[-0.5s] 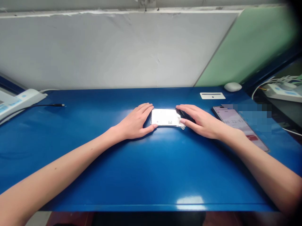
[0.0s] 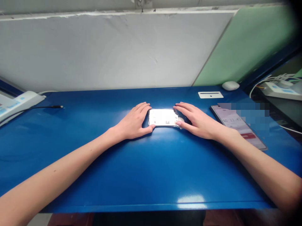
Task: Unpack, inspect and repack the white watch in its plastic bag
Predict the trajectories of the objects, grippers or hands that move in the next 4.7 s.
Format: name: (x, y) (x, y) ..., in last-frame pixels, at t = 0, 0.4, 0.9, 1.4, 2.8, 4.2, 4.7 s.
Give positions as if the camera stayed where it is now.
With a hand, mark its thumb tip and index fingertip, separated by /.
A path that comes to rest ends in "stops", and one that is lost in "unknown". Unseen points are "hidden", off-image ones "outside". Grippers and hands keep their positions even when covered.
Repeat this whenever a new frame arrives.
left hand: (154, 126)/(152, 109) (156, 126)/(152, 106) (155, 123)/(153, 107) (154, 121)/(158, 110) (158, 138)/(160, 110) (158, 135)/(160, 108) (158, 135)/(160, 108)
right hand: (177, 123)/(174, 108) (176, 122)/(174, 107) (179, 118)/(172, 109) (183, 113)/(176, 113) (173, 132)/(171, 108) (172, 135)/(170, 107) (172, 135)/(170, 107)

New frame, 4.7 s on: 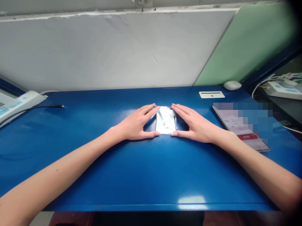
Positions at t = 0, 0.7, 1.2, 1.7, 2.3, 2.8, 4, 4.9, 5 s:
left hand: (159, 135)/(160, 108) (159, 134)/(160, 108) (150, 121)/(158, 110) (157, 128)/(159, 112) (157, 127)/(156, 109) (157, 133)/(156, 110) (156, 129)/(155, 109) (155, 123)/(156, 111) (153, 122)/(156, 112)
right hand: (173, 135)/(171, 107) (173, 135)/(171, 107) (180, 117)/(174, 113) (176, 124)/(171, 110) (176, 125)/(173, 107) (180, 127)/(176, 108) (180, 126)/(175, 108) (181, 121)/(170, 116) (182, 119)/(171, 115)

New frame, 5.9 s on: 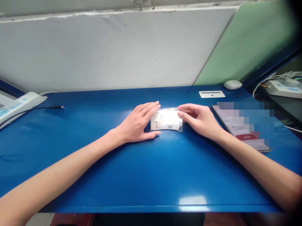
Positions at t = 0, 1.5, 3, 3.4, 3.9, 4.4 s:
left hand: (159, 134)/(163, 107) (158, 133)/(159, 113) (156, 130)/(155, 109) stops
right hand: (177, 114)/(175, 111) (175, 128)/(170, 113) (178, 125)/(174, 109) stops

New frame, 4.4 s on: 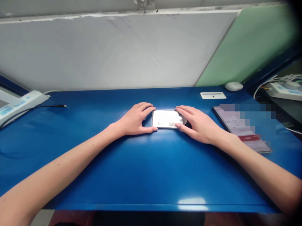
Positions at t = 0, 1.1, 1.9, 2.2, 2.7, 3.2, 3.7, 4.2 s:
right hand: (177, 124)/(176, 109) (178, 122)/(175, 110) (181, 120)/(173, 114) (182, 119)/(174, 108) stops

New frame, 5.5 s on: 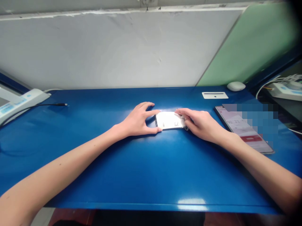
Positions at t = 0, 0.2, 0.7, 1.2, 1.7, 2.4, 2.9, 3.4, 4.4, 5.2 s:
clear plastic bag with white label and round tag: (170, 120) (170, 120) (171, 120) (170, 120) (167, 116) (162, 118) (162, 120) stops
left hand: (160, 132)/(161, 114) (160, 132)/(161, 114) (160, 131)/(161, 114) (159, 131)/(160, 113) (156, 126)/(157, 110) (161, 130)/(159, 110) (160, 128)/(163, 114) (160, 129)/(163, 113) (160, 128)/(163, 114) (161, 131)/(163, 114)
right hand: (186, 119)/(176, 114) (186, 119)/(176, 114) (187, 119)/(176, 115) (188, 118)/(176, 115) (183, 117)/(180, 118) (179, 123)/(173, 115) (175, 127)/(173, 123) (176, 124)/(174, 120) (174, 126)/(170, 121) (176, 128)/(172, 125)

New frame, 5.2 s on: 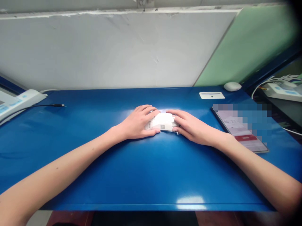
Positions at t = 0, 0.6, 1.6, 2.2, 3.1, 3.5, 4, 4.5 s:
white wristwatch: hidden hidden (178, 116) (177, 112) (170, 118) (176, 105) (161, 96) (164, 99)
left hand: (159, 132)/(161, 115) (159, 131)/(160, 114) (156, 126)/(157, 112) (155, 126)/(157, 112) (162, 130)/(166, 105) (165, 121)/(168, 118) (175, 109)/(182, 120) (171, 109)/(182, 120)
right hand: (173, 128)/(170, 125) (177, 129)/(171, 120) (184, 124)/(180, 117) (183, 117)/(179, 111) (178, 123)/(170, 115) (170, 104)/(172, 101) (162, 74)/(146, 83) (160, 81)/(151, 84)

